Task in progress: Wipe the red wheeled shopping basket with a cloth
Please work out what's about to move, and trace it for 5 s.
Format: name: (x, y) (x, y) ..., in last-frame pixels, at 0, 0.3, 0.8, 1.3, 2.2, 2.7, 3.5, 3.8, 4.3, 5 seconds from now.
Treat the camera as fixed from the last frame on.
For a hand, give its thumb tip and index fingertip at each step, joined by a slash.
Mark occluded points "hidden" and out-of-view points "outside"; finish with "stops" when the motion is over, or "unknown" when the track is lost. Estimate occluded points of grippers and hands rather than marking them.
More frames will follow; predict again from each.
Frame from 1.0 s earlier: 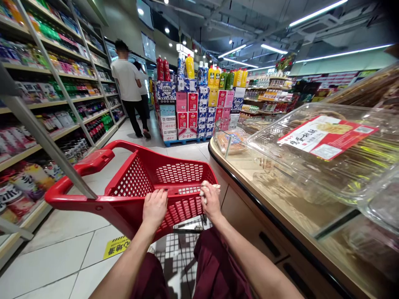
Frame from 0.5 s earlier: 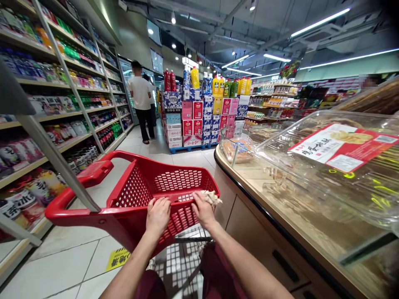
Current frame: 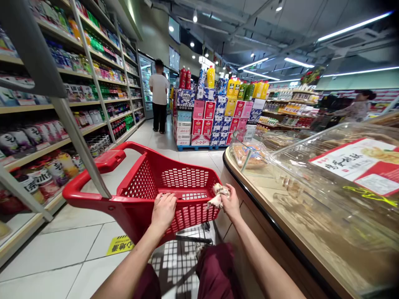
crumpled off-white cloth: (218, 195) (214, 202) (200, 200) (185, 201) (152, 206) (190, 202) (201, 200) (195, 201) (199, 201) (195, 200)
left hand: (174, 201)/(177, 201) (174, 201)/(178, 201) (174, 202)/(178, 198) (155, 205)/(160, 198) (108, 222)/(112, 203) (137, 214)/(144, 195) (169, 217)/(171, 198) (170, 217)/(170, 198) (170, 217)/(172, 199) (174, 220)/(176, 201)
right hand: (222, 196)/(222, 186) (213, 203)/(211, 195) (201, 203)/(198, 193) unknown

